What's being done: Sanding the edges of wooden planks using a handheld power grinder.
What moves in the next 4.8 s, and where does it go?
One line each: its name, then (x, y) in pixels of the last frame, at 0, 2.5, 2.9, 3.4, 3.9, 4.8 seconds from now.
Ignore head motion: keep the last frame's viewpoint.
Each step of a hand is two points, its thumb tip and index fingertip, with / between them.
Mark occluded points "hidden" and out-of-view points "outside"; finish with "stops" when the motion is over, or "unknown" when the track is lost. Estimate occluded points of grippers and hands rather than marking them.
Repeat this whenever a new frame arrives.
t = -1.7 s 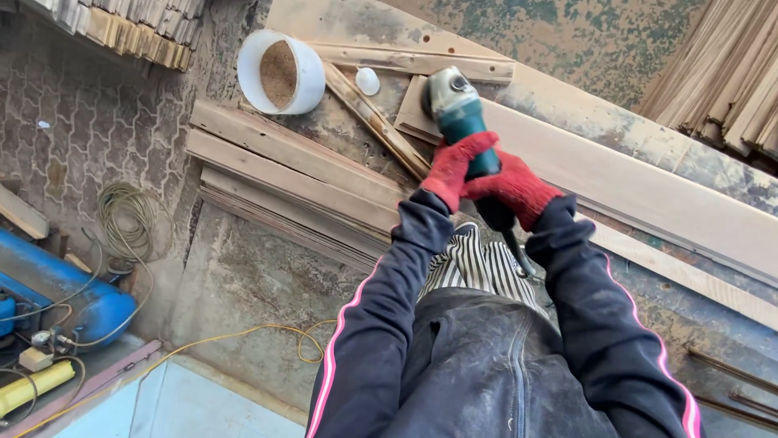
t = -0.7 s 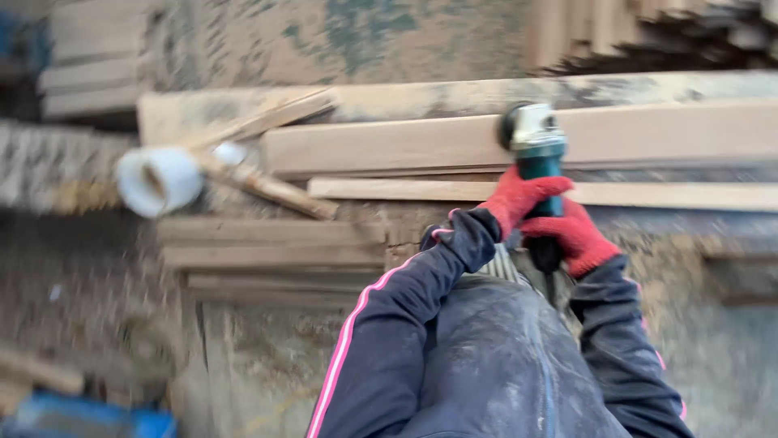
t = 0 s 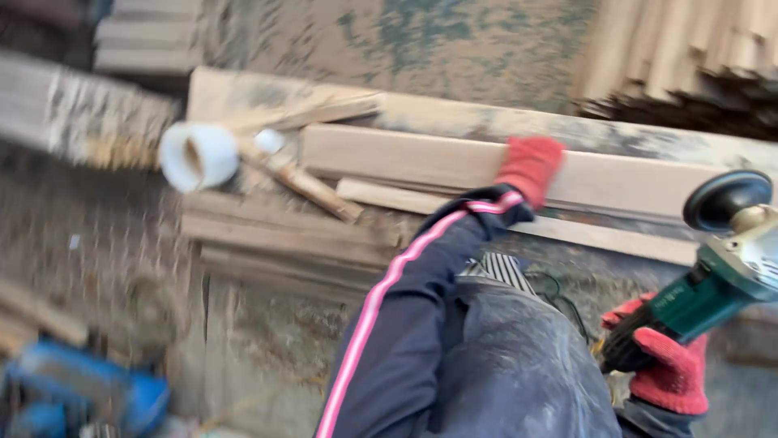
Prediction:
teal and silver angle grinder: (705, 286) outside (734, 342) (699, 325) (742, 315) outside
long wide wooden plank: (565, 180) (539, 191) (582, 196) (561, 204) (585, 203) (585, 213)
left hand: (551, 166)/(551, 161) (516, 187)/(518, 194) (547, 216)/(530, 188) (519, 228)/(537, 182) (515, 209)/(529, 164) (356, 157)/(327, 165)
right hand: (644, 343)/(646, 301) (717, 395)/(728, 354) (666, 390)/(684, 354) (655, 384)/(666, 351) (673, 370)/(680, 327) (689, 359)/(696, 313)

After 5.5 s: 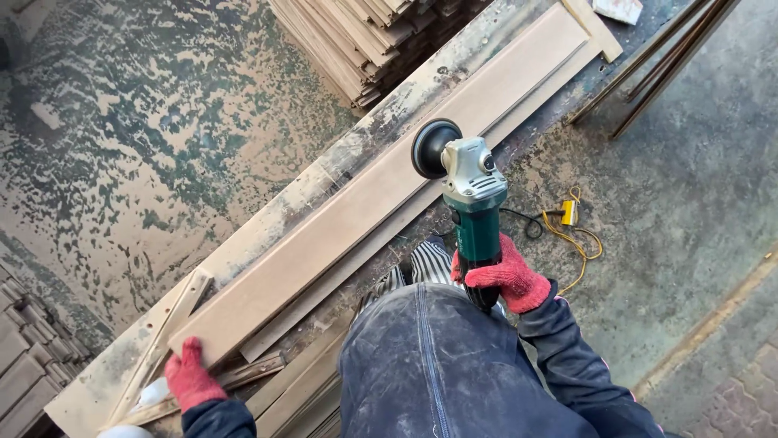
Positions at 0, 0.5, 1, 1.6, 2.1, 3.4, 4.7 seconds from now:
teal and silver angle grinder: (475, 213) (473, 218) (408, 209) (345, 309) (372, 269) (216, 387) (183, 415)
long wide wooden plank: (383, 185) (375, 192) outside stops
left hand: (187, 341)/(188, 350) (201, 348)/(191, 360) (195, 361)/(188, 358) (323, 361)/(316, 338) (386, 321)/(381, 272) (253, 368)/(251, 356) (226, 378)/(228, 368)
right hand: (471, 283)/(460, 253) (475, 289)/(463, 258) (426, 276)/(413, 244) (381, 364)/(371, 333) (405, 308)/(391, 284) outside/(245, 425) outside

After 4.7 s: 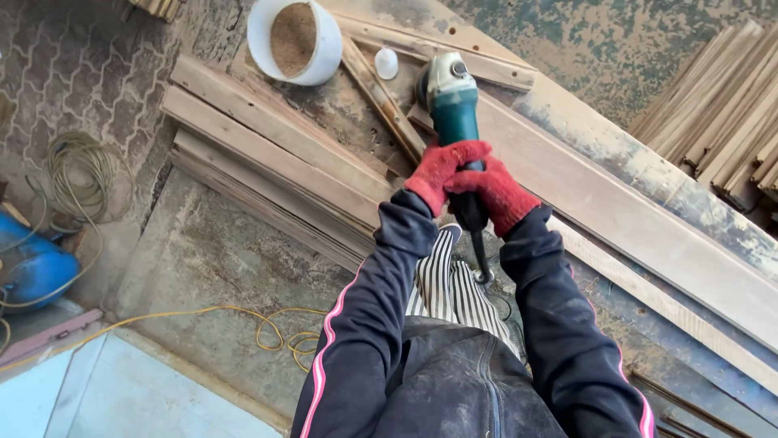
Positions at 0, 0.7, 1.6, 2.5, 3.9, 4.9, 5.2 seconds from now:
teal and silver angle grinder: (456, 122) (580, 214) (605, 224) (606, 230) (503, 144) (473, 133) (467, 153)
left hand: (483, 155)/(477, 148) (602, 249)/(583, 224) (626, 260)/(604, 234) (621, 266)/(606, 239) (532, 168)/(515, 153) (506, 154)/(490, 143) (506, 169)/(483, 158)
right hand: (448, 197)/(449, 182) (539, 270)/(554, 256) (565, 281)/(576, 270) (561, 286)/(570, 273) (484, 218)/(490, 201) (462, 208)/(470, 194) (467, 223)/(475, 207)

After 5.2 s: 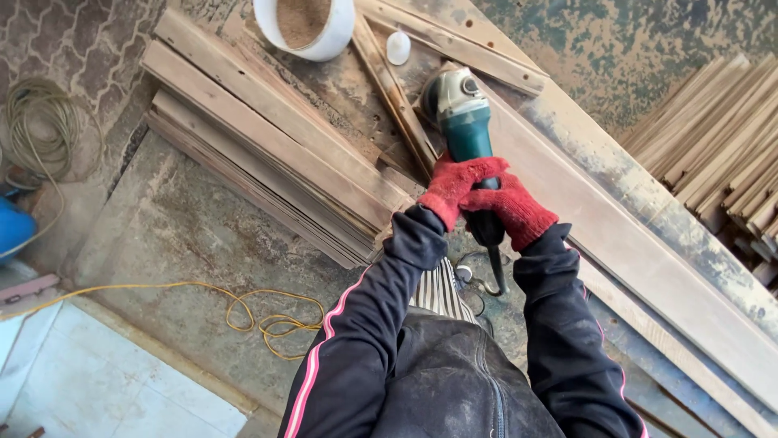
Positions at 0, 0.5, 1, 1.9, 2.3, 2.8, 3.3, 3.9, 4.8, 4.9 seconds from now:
teal and silver angle grinder: (468, 139) (572, 215) (480, 131) (492, 152) (533, 203) (491, 158) (605, 294) (512, 200) (472, 164) (473, 162)
left hand: (504, 160)/(481, 149) (584, 246)/(567, 221) (504, 159)/(489, 146) (515, 183)/(500, 165) (551, 233)/(538, 212) (515, 182)/(498, 168) (606, 322)/(592, 291) (532, 229)/(513, 211) (495, 188)/(477, 174) (497, 186)/(479, 172)
right hand: (461, 208)/(469, 193) (522, 263)/(535, 253) (460, 199)/(466, 184) (470, 218)/(479, 207) (489, 256)/(503, 251) (463, 225)/(476, 217) (555, 318)/(562, 319) (481, 258)/(496, 246) (450, 228)/(464, 216) (452, 227)/(467, 215)

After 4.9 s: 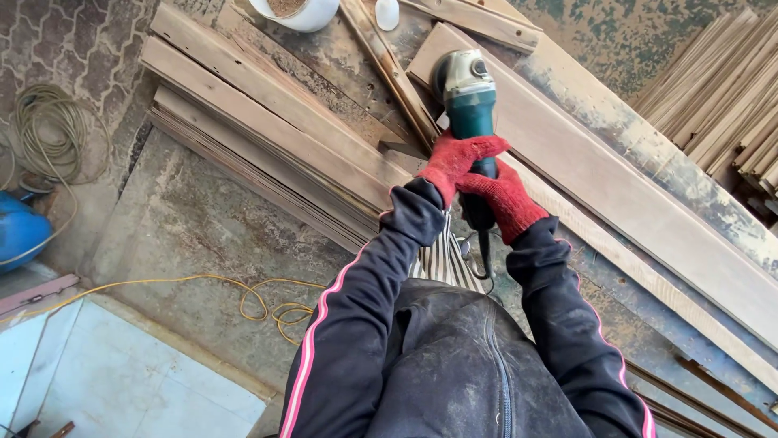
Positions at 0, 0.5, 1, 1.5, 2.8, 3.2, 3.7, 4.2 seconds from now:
teal and silver angle grinder: (470, 120) (562, 188) (454, 105) (567, 182) (466, 85) (454, 97) (461, 78) (605, 205)
left hand: (499, 144)/(479, 133) (585, 217)/(561, 195) (487, 125)/(465, 116) (588, 210)/(567, 187) (495, 102)/(476, 95) (490, 108)/(470, 99) (493, 100)/(472, 93) (620, 240)/(597, 212)
right hand: (455, 188)/(470, 177) (512, 241)/(527, 233) (441, 178)/(456, 164) (520, 238)/(532, 235) (458, 150)/(468, 141) (449, 164)/(461, 152) (452, 148)/(464, 141) (555, 247)/(566, 250)

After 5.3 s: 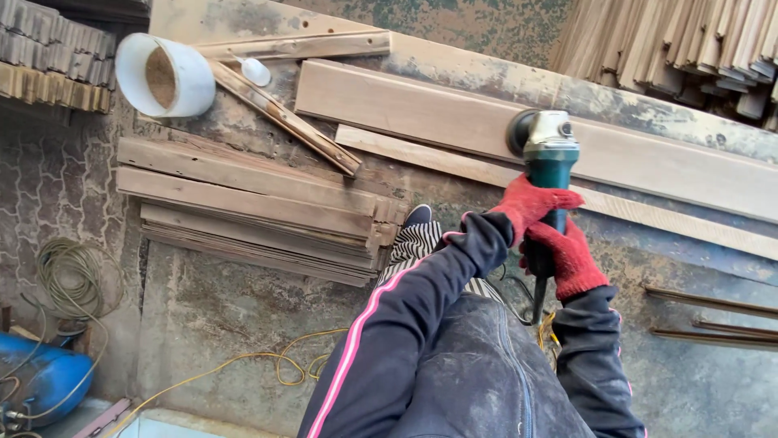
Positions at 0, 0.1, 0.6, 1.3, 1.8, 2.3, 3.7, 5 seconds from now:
teal and silver angle grinder: (548, 174) (562, 182) (446, 139) (385, 113) (510, 161) (489, 145) (409, 138) (529, 169)
left hand: (579, 204)/(553, 184) (589, 212)/(563, 189) (474, 161)/(459, 153) (413, 130)/(406, 128) (537, 190)/(518, 175) (515, 164)/(494, 157) (443, 142)/(428, 145) (558, 191)/(535, 176)
right hand: (524, 227)/(537, 226) (534, 231)/(544, 234) (430, 199)/(448, 195) (378, 174)/(397, 169) (480, 218)/(496, 216) (485, 204)/(495, 197) (411, 199)/(428, 192) (505, 221)/(514, 226)

